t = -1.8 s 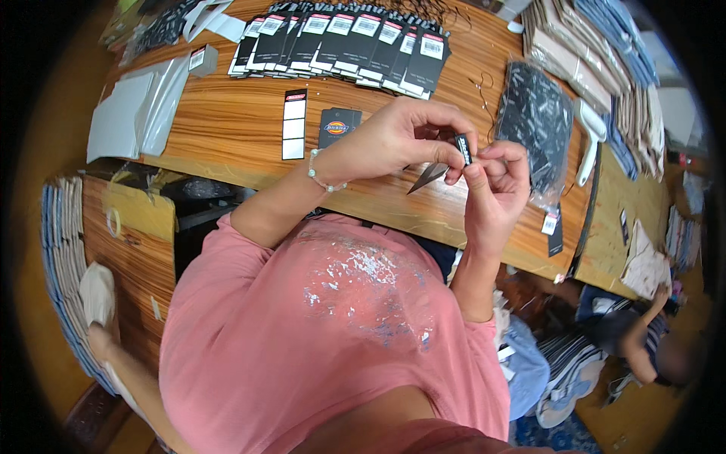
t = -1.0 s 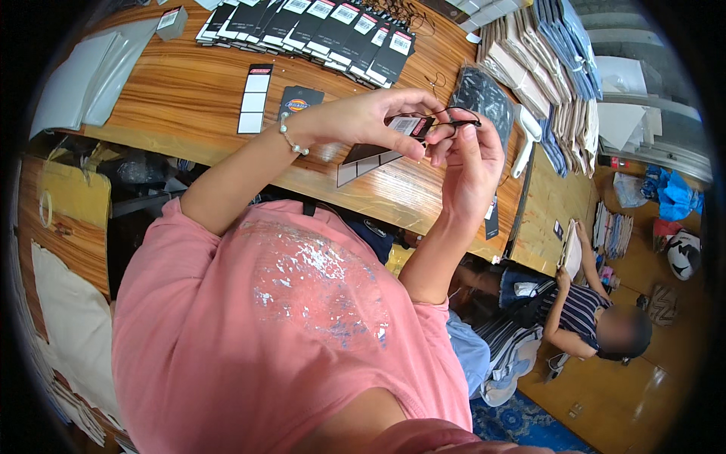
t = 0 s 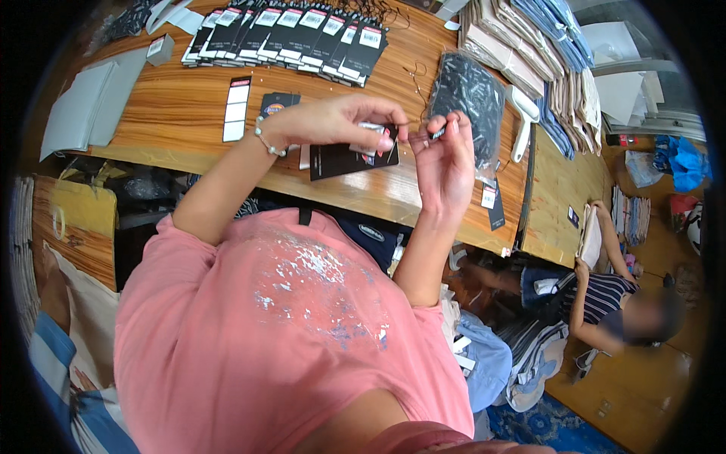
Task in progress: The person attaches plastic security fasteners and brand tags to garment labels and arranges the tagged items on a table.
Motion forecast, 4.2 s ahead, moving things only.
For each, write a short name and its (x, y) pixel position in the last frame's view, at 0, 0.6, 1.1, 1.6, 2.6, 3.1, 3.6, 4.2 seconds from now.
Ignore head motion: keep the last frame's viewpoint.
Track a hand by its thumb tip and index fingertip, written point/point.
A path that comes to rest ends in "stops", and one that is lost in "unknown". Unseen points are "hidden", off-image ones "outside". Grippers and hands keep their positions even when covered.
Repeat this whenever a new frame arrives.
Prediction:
black hang tag bundle with cord: (352, 155) (313, 169) (291, 172) (279, 170) (238, 84) (258, 35) (247, 29) (247, 29)
left hand: (389, 154)/(403, 142) (340, 165)/(359, 158) (309, 163)/(341, 148) (296, 148)/(313, 148) (249, 52)/(258, 39) (263, 13)/(262, 7) (235, 18)/outside (274, 196)/(364, 126)
right hand: (457, 127)/(454, 118) (502, 115)/(506, 96) (440, 37)/(439, 34) (468, 54)/(468, 48) outside outside outside (474, 190)/(465, 168)

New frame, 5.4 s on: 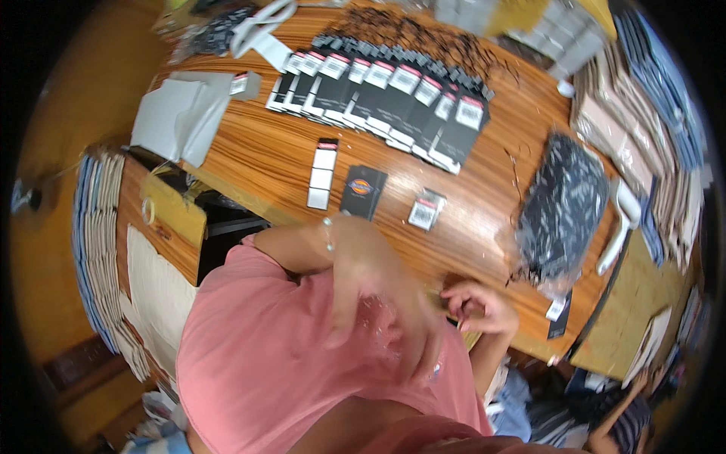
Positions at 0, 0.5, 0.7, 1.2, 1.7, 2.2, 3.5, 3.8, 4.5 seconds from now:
black Dickies logo tag: (361, 193) (361, 193) (365, 202) (364, 205) (430, 257) (431, 260) (426, 280) (432, 311) (440, 328)
small barcode tag: (425, 211) (425, 211) (428, 209) (441, 207) (442, 247) (444, 245) (434, 271) (441, 306) (453, 328)
black cord with plastic fastener: hidden hidden hidden hidden hidden (524, 275) (559, 323) (555, 322) (507, 334)
left hand: (327, 357)/(388, 381) (361, 199)/(376, 164) (358, 202)/(371, 163) (368, 195)/(381, 174) (433, 243)/(446, 223) (435, 240)/(449, 223) (430, 263)/(440, 262) (441, 294)/(451, 295) (455, 318)/(464, 322)
right hand: (458, 330)/(447, 299) (436, 222)/(448, 205) (433, 218)/(449, 197) (447, 209)/(461, 200) (455, 260)/(463, 261) (519, 280)/(523, 283) (580, 374)/(576, 364) (581, 375)/(573, 366) (571, 371)/(561, 368)

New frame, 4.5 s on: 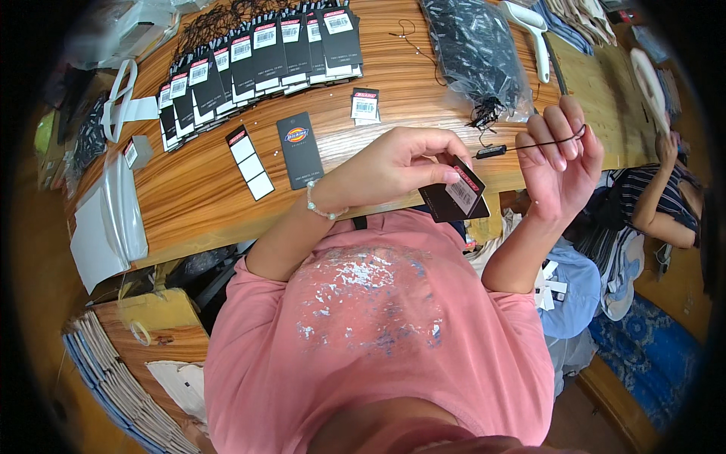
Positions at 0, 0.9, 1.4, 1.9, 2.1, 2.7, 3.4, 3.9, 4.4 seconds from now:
black Dickies logo tag: (453, 197) (416, 187) (389, 141) (385, 94) (385, 90) (385, 102) (376, 111) (373, 111) (377, 105)
small barcode tag: (463, 186) (414, 153) (395, 123) (387, 86) (386, 81) (392, 87) (376, 84) (375, 91) (374, 97)
black cord with plastic fastener: (513, 149) (464, 110) (442, 100) (415, 90) hidden hidden hidden hidden hidden
left hand: (456, 177)/(467, 175) (403, 139)/(405, 132) (388, 120)/(388, 104) (377, 85)/(371, 65) (376, 87)/(367, 67) (385, 90)/(377, 80) (372, 93)/(367, 91) (366, 103)/(361, 99) (364, 108)/(364, 98)
right hand: (595, 133)/(584, 137) (569, 113)/(563, 88) (509, 92)/(501, 77) (418, 98)/(420, 97) (405, 92)/(408, 91) (405, 88)/(411, 88) (388, 92)/(385, 96) (384, 97)/(377, 108) (385, 109)/(383, 115)

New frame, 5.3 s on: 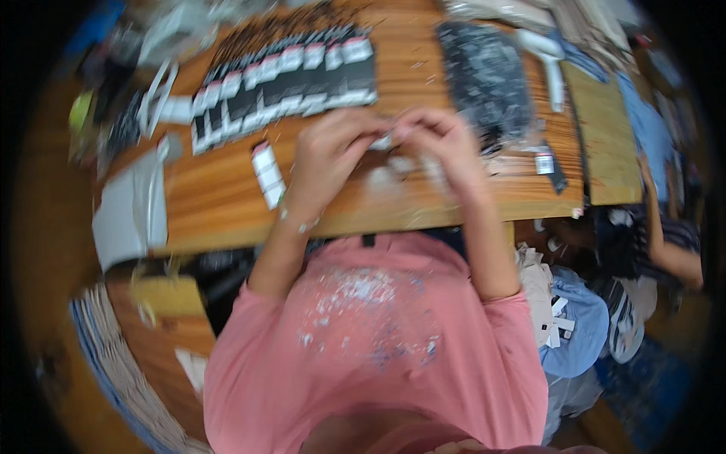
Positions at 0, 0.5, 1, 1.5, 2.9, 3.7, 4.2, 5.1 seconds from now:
black Dickies logo tag: (383, 138) (385, 169) (398, 165) (397, 177) (402, 186) (385, 177) (384, 174) (390, 177)
small barcode tag: (386, 141) (390, 150) (398, 144) (398, 157) hidden (384, 161) (383, 158) (391, 158)
black cord with plastic fastener: hidden (414, 115) (406, 130) (405, 146) hidden (391, 158) (389, 156) (397, 156)
narrow white strip tag: (268, 174) (268, 174) (268, 174) (264, 176) (392, 114) (357, 126) (356, 115) (377, 117)
left hand: (373, 138)/(380, 126) (382, 144)/(384, 119) (259, 156)/(249, 136) (265, 173)/(244, 148) (361, 101)/(366, 81) (350, 125)/(352, 105) (355, 118)/(357, 101) (378, 121)/(381, 107)
right hand: (400, 128)/(394, 129) (468, 70)/(455, 67) (431, 92)/(424, 92) (417, 100)/(410, 101) (383, 116)/(378, 124) (373, 116)/(372, 119) (372, 109)/(372, 113) (392, 113)/(390, 115)

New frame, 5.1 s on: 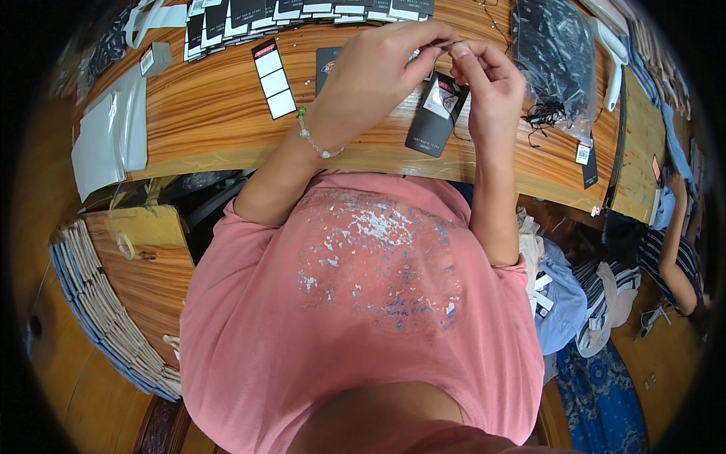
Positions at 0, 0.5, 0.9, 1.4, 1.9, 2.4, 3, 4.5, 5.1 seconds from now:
black Dickies logo tag: (434, 119) (426, 117) (425, 116) (424, 112) (427, 105) (437, 96) (439, 82) (424, 81) (439, 85)
small barcode tag: (441, 98) (427, 95) (426, 95) (423, 91) (425, 93) (437, 88) (446, 71) (427, 70) hidden
black cord with plastic fastener: (449, 98) (447, 108) (447, 109) (448, 109) (459, 60) (474, 57) (501, 59) (469, 68) (430, 54)
narrow white strip tag: (442, 47) (419, 79) (412, 83) (437, 53) (426, 49) (404, 63) hidden hidden (443, 114)
left hand: (441, 52)/(448, 37) (436, 58)/(447, 39) (432, 58)/(442, 43) (416, 46)/(440, 39) (400, 42)/(424, 39) (435, 89)/(431, 60) (433, 68)/(438, 37) (407, 51)/(419, 38) (412, 63)/(419, 47)
right hand: (458, 48)/(452, 48) (459, 52)/(463, 44) (451, 53)/(453, 34) (461, 52)/(456, 39) (509, 62)/(501, 53) (575, 79)/(564, 59) (594, 86)/(587, 68) (528, 64)/(523, 46) (485, 53)/(476, 45)

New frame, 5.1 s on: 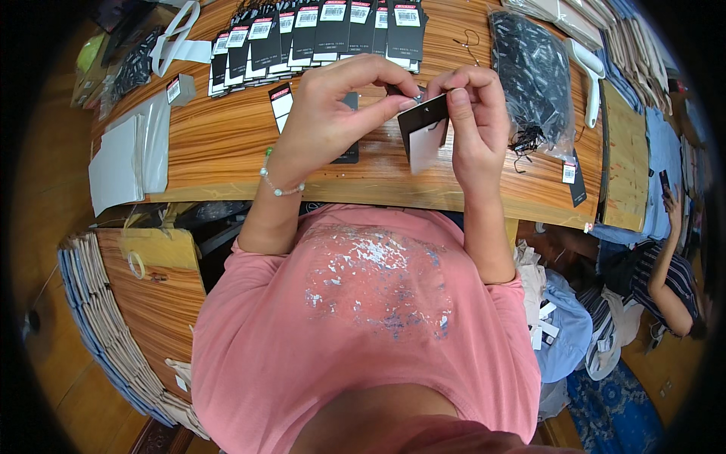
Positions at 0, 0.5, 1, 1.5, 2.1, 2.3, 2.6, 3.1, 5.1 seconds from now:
black Dickies logo tag: (422, 121) (431, 125) (430, 114) (419, 148) (404, 115) (392, 115) (404, 112) (405, 122) (422, 128)
black cord with plastic fastener: (413, 96) (422, 100) (416, 83) (420, 88) (410, 85) (398, 72) (403, 77) (414, 91) (471, 88)
narrow white strip tag: (427, 145) (435, 141) (435, 143) (445, 171) (413, 150) (417, 132) (414, 112) (416, 145) (415, 157)
left hand: (400, 105)/(404, 91) (418, 106)/(421, 90) (418, 94)/(419, 71) (419, 96)/(423, 79) (412, 93)/(416, 74) (401, 80)/(406, 62) (401, 86)/(402, 63) (409, 101)/(413, 76) (431, 128)/(433, 90)
right hand: (456, 90)/(449, 84) (464, 104)/(468, 102) (457, 98)/(459, 95) (445, 98)/(445, 91) (439, 96)/(436, 94) (436, 99)/(433, 97) (449, 92)/(445, 87) (437, 107)/(452, 87) (485, 93)/(472, 88)

